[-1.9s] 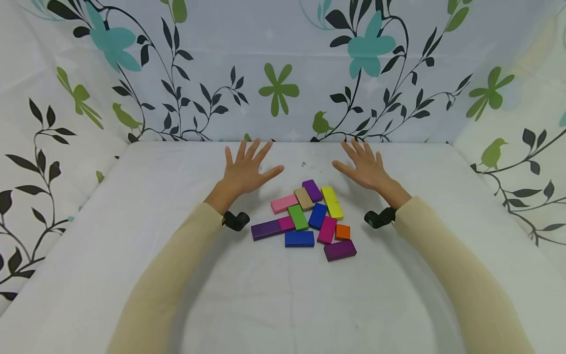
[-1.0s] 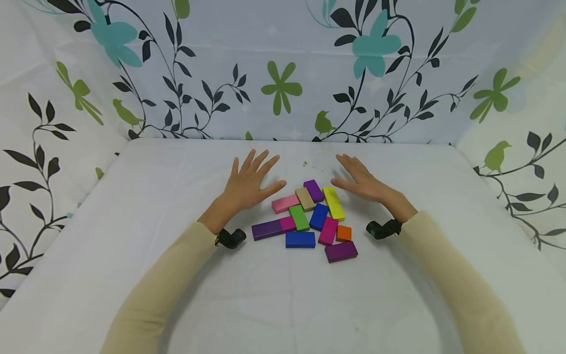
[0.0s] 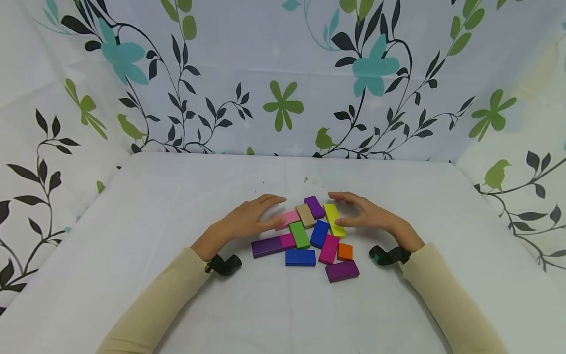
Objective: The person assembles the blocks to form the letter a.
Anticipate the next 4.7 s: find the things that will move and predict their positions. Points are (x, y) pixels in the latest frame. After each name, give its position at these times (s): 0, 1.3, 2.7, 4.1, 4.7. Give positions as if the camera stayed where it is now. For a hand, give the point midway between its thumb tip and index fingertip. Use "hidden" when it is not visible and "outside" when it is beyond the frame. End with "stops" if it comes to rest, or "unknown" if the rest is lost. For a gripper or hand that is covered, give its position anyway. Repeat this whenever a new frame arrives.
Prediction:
yellow rectangular block: (334, 219) (335, 219) (335, 207) (337, 200) (337, 201)
left hand: (280, 210) (273, 223) (273, 223) (278, 221) (278, 220)
right hand: (328, 209) (330, 220) (331, 209) (334, 202) (333, 202)

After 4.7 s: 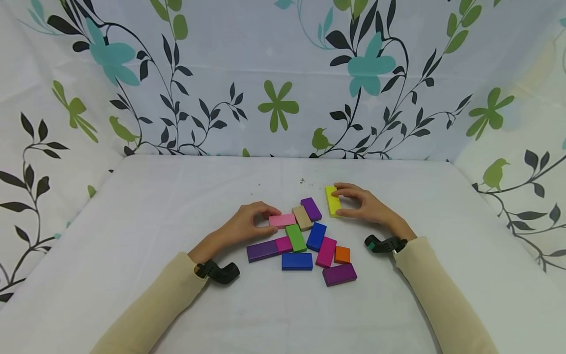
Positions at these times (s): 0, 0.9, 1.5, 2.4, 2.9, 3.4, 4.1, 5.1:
light pink rectangular block: (282, 221) (287, 211) (304, 205) (331, 191) (334, 185) (330, 181) (321, 182) (312, 188)
left hand: (274, 223) (279, 213) (295, 206) (322, 192) (325, 186) (321, 182) (313, 183) (304, 187)

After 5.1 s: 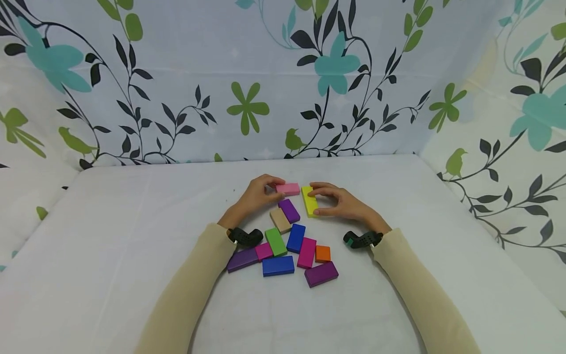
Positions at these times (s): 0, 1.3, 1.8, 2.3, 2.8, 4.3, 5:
left hand: (279, 188) (277, 189) (277, 188) (275, 186) (275, 191) (280, 209) (278, 210)

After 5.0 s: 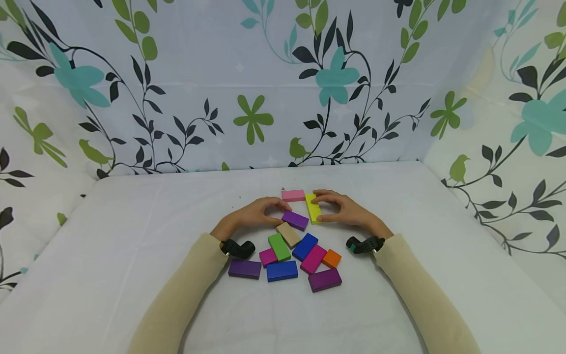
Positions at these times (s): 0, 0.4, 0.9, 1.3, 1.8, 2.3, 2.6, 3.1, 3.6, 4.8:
bright violet rectangular block: (295, 220) (289, 218) (278, 214) (274, 211) (272, 209) (271, 206) (270, 203) stops
left hand: (282, 215) (277, 215) (265, 214) (261, 212) (259, 211) (257, 209) (258, 207) (258, 204) (259, 204) (254, 204)

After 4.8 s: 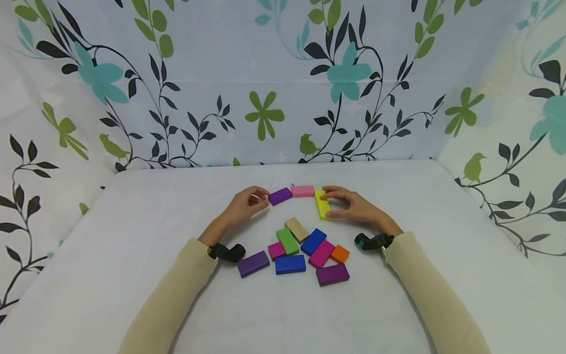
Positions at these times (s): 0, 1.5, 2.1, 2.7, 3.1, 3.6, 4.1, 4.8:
small magenta square block: (277, 251) (277, 251) (277, 250) (275, 247) (274, 245) (273, 241) (276, 237) (294, 233)
left hand: (264, 199) (271, 237) (271, 250) (270, 247) (269, 243) (269, 240) (272, 236) (289, 232)

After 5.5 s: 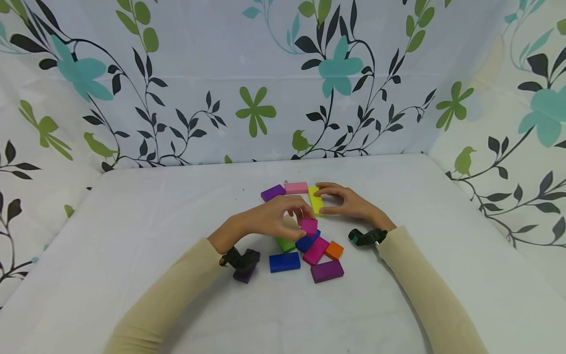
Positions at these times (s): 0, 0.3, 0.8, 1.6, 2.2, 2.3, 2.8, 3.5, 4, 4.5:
small magenta square block: (310, 226) (319, 225) (330, 219) (328, 218) (321, 217) stops
left hand: (303, 226) (312, 224) (324, 218) (321, 218) (315, 216) stops

